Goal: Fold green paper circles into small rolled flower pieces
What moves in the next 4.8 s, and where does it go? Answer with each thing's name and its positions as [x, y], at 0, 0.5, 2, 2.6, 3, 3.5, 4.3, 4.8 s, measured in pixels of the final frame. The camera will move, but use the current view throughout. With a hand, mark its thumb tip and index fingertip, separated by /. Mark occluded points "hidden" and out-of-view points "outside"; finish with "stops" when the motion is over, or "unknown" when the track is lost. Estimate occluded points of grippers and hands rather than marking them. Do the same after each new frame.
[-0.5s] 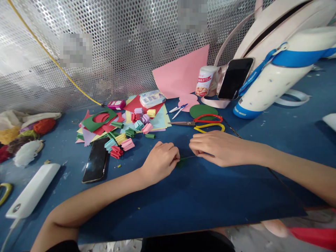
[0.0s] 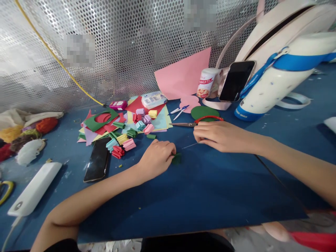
folded green paper piece: [177, 159] [175, 156] [177, 155] [178, 152] [178, 153] [175, 154] [177, 162] [176, 164]
thin metal needle: [190, 146] [184, 138] [184, 147] [184, 146] [184, 148] [185, 149] [182, 153] [181, 154]
left hand: [169, 155]/[173, 156] [173, 152]/[182, 154] [177, 151]/[175, 155] [178, 152]/[173, 155] [176, 151]/[177, 154] [174, 149]/[179, 148] [180, 152]/[179, 155] [176, 155]/[175, 157]
right hand: [198, 140]/[203, 144] [194, 135]/[195, 139] [191, 141]/[193, 146] [192, 141]/[193, 145] [192, 141]/[193, 146] [191, 145]/[192, 150] [186, 149]/[187, 152] [185, 151]/[187, 154]

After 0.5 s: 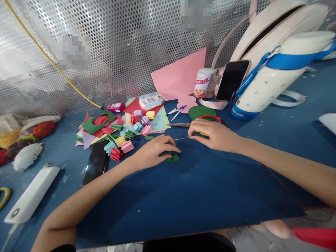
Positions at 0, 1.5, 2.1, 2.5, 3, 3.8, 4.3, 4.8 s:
folded green paper piece: [173, 157] [175, 156] [176, 153] [176, 154] [173, 155] [175, 163] [175, 165] [177, 167]
thin metal needle: [182, 139] [181, 148] [181, 147] [182, 148] [183, 149] [180, 154] stops
left hand: [171, 154]/[180, 155] [175, 153]/[173, 156] [175, 153]/[171, 156] [173, 152]/[175, 155] [172, 150]/[177, 149] [177, 153]/[177, 156] [174, 156]/[173, 158] [171, 156]/[173, 161]
right hand: [191, 136]/[192, 139] [188, 142]/[190, 146] [189, 141]/[190, 145] [189, 142]/[190, 146] [188, 146]/[189, 150] [184, 150]/[185, 153] [183, 152]/[185, 155] [182, 152]/[185, 155]

